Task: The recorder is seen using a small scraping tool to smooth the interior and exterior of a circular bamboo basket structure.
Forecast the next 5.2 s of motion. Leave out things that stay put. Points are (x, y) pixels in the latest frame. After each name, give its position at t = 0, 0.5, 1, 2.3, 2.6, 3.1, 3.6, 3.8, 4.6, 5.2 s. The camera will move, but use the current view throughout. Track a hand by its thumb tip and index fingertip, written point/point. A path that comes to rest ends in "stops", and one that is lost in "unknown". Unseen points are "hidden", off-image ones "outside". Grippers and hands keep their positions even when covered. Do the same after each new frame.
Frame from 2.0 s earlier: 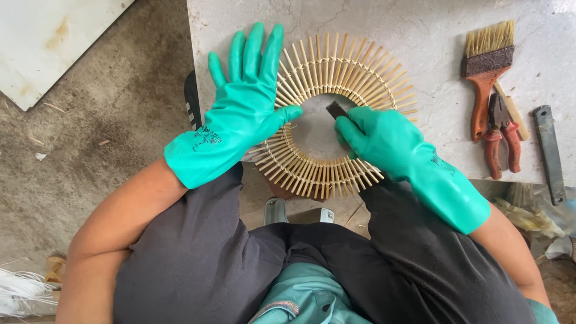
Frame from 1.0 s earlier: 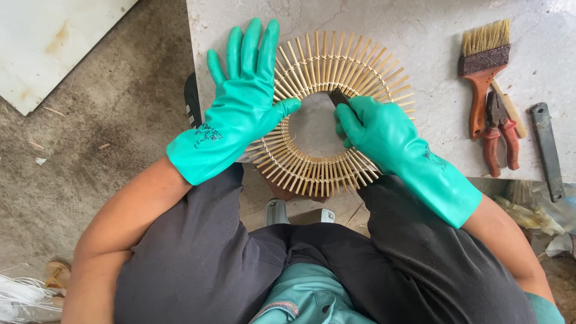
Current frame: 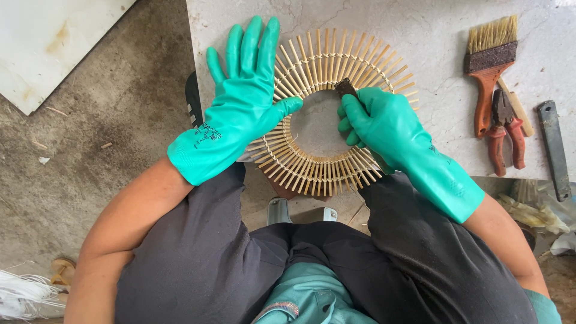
green-handled metal scraper: (360, 112) (344, 151) (352, 120) (355, 112) (346, 131) (344, 146) (346, 147) (349, 148) (349, 144) (327, 128)
left hand: (297, 106)/(270, 25) (297, 108)/(267, 24) (297, 107)/(269, 24) (298, 108)/(270, 24) (299, 108)/(269, 23) (294, 109)/(262, 25) (293, 114)/(260, 30) (292, 120)/(261, 35) (284, 118)/(251, 34) (288, 117)/(254, 33)
right hand: (345, 101)/(345, 115) (335, 156)/(336, 147) (338, 112)/(345, 123) (341, 101)/(340, 112) (334, 132)/(339, 131) (336, 149)/(337, 142) (337, 148)/(341, 145) (343, 152)/(344, 145) (340, 143)/(345, 139) (313, 120)/(328, 118)

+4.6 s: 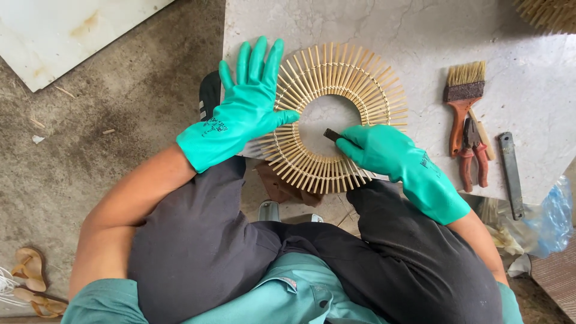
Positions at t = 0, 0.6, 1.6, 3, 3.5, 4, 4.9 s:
green-handled metal scraper: (348, 148) (331, 132) (344, 150) (345, 152) (350, 149) (346, 154) (346, 138)
left hand: (294, 120)/(277, 46) (297, 120)/(280, 45) (303, 117)/(294, 41) (304, 116)/(283, 39) (305, 114)/(283, 37) (308, 115)/(291, 37) (303, 120)/(287, 46)
right hand: (341, 146)/(344, 144) (320, 123)/(332, 124) (336, 147)/(341, 145) (338, 149)/(343, 149) (343, 146)/(348, 145) (338, 154)/(338, 148) (340, 133)/(348, 132)

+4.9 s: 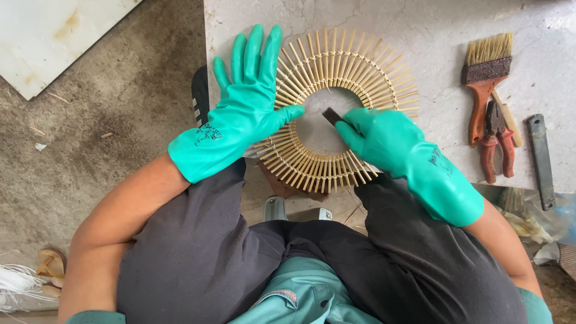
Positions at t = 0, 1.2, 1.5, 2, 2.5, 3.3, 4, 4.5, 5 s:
green-handled metal scraper: (348, 134) (346, 116) (348, 116) (353, 141) (354, 113) (345, 156) (363, 125) (355, 136) (349, 114)
right hand: (341, 129)/(350, 126) (336, 103)/(338, 113) (338, 105)/(340, 116) (345, 137)/(352, 135) (345, 101)/(349, 110) (335, 154)/(336, 148) (353, 112)/(358, 122) (347, 130)/(359, 133) (338, 101)/(344, 110)

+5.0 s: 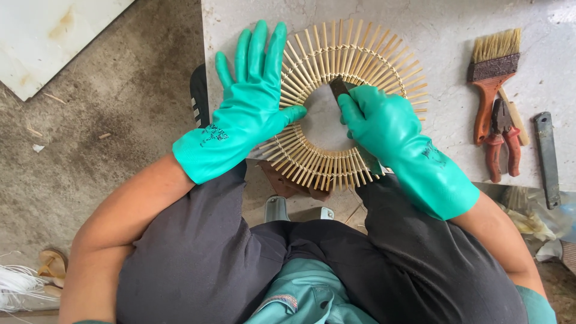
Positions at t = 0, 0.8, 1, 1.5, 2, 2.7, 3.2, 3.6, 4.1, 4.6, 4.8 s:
circular bamboo spoke ring: (337, 111) (338, 110) (338, 110) (339, 110) (341, 110) (340, 109) (338, 111) (325, 129) (313, 75) (308, 69) (307, 67)
green-handled metal scraper: (353, 114) (352, 110) (350, 111) (346, 151) (347, 124) (385, 108) (452, 95) stops
left hand: (302, 115)/(277, 29) (302, 116)/(277, 29) (301, 116)/(277, 28) (312, 111)/(289, 18) (306, 121)/(280, 30) (306, 120)/(276, 29) (284, 82)/(257, 27) (233, 17)/outside (179, 12)/(232, 19) (256, 92)/(234, 46) (272, 90)/(243, 37)
right hand: (341, 101)/(346, 110) (339, 97)/(348, 103) (338, 98)/(347, 104) (335, 149)/(335, 139) (335, 117)/(346, 113) (374, 96)/(378, 98) (355, 131)/(357, 110) (323, 149)/(307, 120) (445, 82)/(420, 75) (390, 49)/(398, 42) (304, 26)/(334, 22)

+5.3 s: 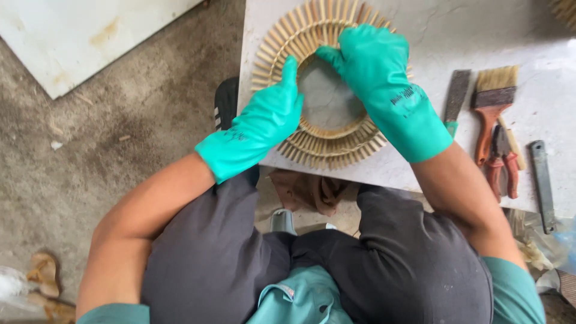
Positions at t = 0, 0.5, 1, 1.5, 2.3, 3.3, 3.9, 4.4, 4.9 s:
circular bamboo spoke ring: (330, 87) (337, 85) (342, 76) (344, 91) (344, 101) (349, 99) (350, 92) (342, 93) (339, 94)
left hand: (298, 97)/(287, 60) (300, 74)/(299, 50) (302, 60)/(312, 32) (304, 90)/(302, 73) (301, 99)/(309, 75) (324, 147)/(326, 141) (346, 156)/(380, 108) (342, 153)/(382, 92) (264, 90)/(242, 52)
right hand: (325, 49)/(362, 54) (460, 53)/(449, 57) (378, 85)/(395, 94) (380, 89)/(396, 100) (377, 92)/(393, 99) (443, 87)/(447, 91) (439, 89)/(429, 92) (432, 86)/(426, 90) (333, 148)/(340, 131)

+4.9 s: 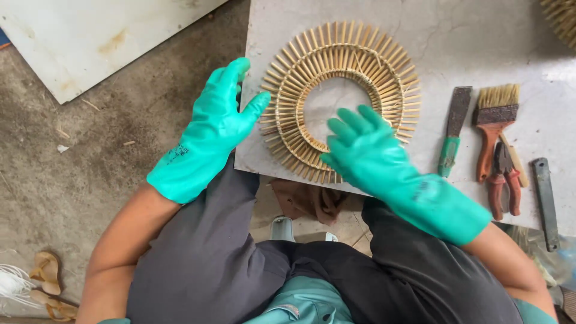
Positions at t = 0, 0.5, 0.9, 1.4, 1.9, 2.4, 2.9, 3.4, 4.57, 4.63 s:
circular bamboo spoke ring: (338, 105) (328, 102) (325, 98) (327, 103) (334, 107) (335, 116) (372, 149) (359, 86) outside outside
left hand: (265, 99)/(244, 63) (242, 100)/(252, 91) (236, 92)/(254, 85) (275, 102)/(267, 67) (292, 97)/(304, 76) (311, 155)/(310, 152) (328, 138)/(350, 134) outside/(273, 3) outside outside
right hand: (331, 158)/(339, 142) (315, 158)/(318, 139) (298, 146)/(295, 79) (372, 117)/(392, 97) (370, 114)/(381, 105) (451, 117)/(449, 100) (520, 154)/(463, 116) (458, 102)/(444, 86) outside outside

